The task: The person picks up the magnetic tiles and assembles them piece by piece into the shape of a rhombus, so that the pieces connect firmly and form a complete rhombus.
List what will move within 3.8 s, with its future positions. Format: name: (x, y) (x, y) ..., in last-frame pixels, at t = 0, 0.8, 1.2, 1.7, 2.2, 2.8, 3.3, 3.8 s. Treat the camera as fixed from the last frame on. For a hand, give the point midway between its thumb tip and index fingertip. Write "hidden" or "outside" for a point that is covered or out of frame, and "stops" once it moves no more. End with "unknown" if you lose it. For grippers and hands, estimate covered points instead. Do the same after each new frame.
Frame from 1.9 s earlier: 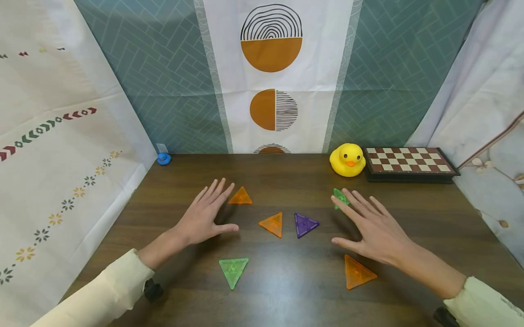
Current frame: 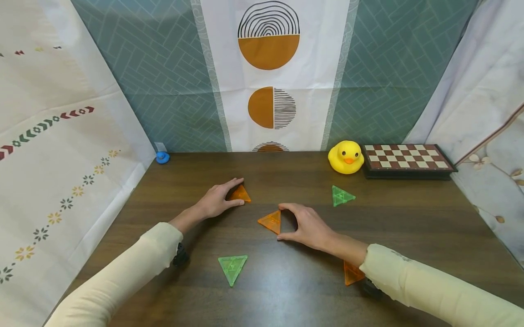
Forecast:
orange triangular magnetic tile: (241, 194) (241, 196) (241, 196) (242, 196) (244, 198) (256, 201) (264, 206) (266, 207)
left hand: (241, 190) (241, 193) (242, 194) (241, 191) (240, 193) (254, 196) (262, 201) (264, 204)

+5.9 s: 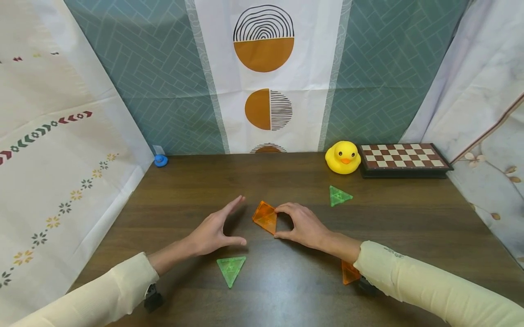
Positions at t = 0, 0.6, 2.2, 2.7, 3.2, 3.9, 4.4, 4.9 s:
green triangular magnetic tile: (231, 269) (231, 269) (232, 268) (228, 264) (229, 264) (230, 263) (233, 257) (243, 244)
left hand: (242, 219) (235, 249) (237, 272) (236, 265) (233, 257) (230, 254) (230, 250) (239, 240)

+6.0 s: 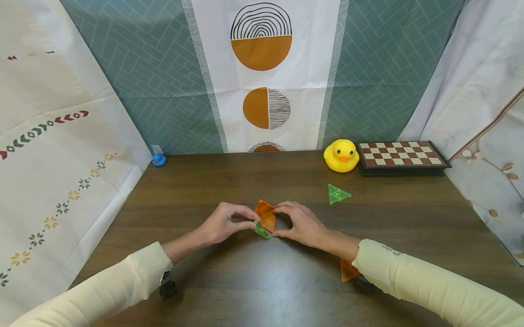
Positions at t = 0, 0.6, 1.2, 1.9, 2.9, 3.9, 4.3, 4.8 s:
green triangular magnetic tile: (260, 230) (263, 228) (264, 225) (262, 225) stops
left hand: (255, 225) (259, 224) (259, 221) (252, 215) (258, 215) stops

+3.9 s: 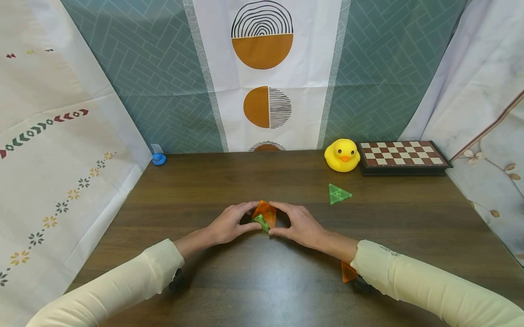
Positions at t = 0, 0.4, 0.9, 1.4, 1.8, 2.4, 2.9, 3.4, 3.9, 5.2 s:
left hand: (260, 217) (261, 216) (261, 215) (260, 212) (261, 214) (261, 214) (260, 214) (260, 218) (259, 218) (283, 200)
right hand: (266, 218) (266, 218) (265, 216) (262, 211) (261, 214) (260, 213) (261, 210) (265, 218) (269, 216) (326, 192)

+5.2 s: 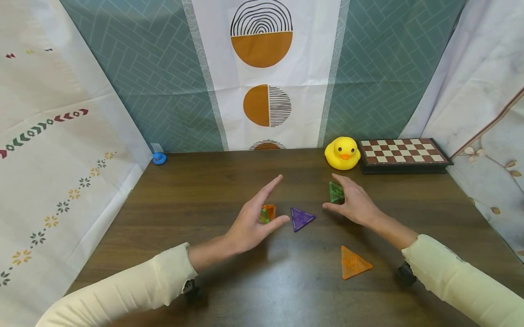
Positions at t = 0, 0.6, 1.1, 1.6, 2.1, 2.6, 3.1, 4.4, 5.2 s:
green triangular magnetic tile: (337, 193) (337, 191) (337, 191) (338, 190) (337, 189) (335, 189) (331, 190) (317, 197) (305, 205)
left hand: (283, 198) (297, 223) (299, 233) (301, 237) (301, 239) unknown
right hand: (326, 190) (331, 191) (329, 191) (328, 192) (329, 190) (331, 186) (332, 184) (317, 194) (305, 204)

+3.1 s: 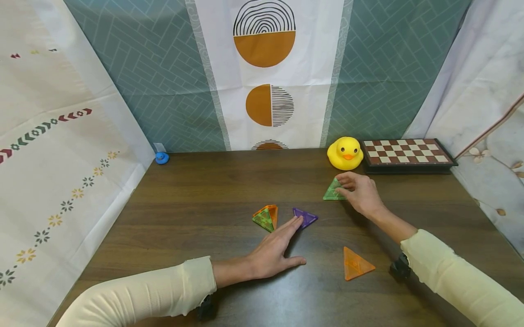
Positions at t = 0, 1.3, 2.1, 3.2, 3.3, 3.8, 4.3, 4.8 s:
green triangular magnetic tile: (334, 191) (319, 197) (307, 205) stops
right hand: (335, 185) (319, 195) (307, 204) stops

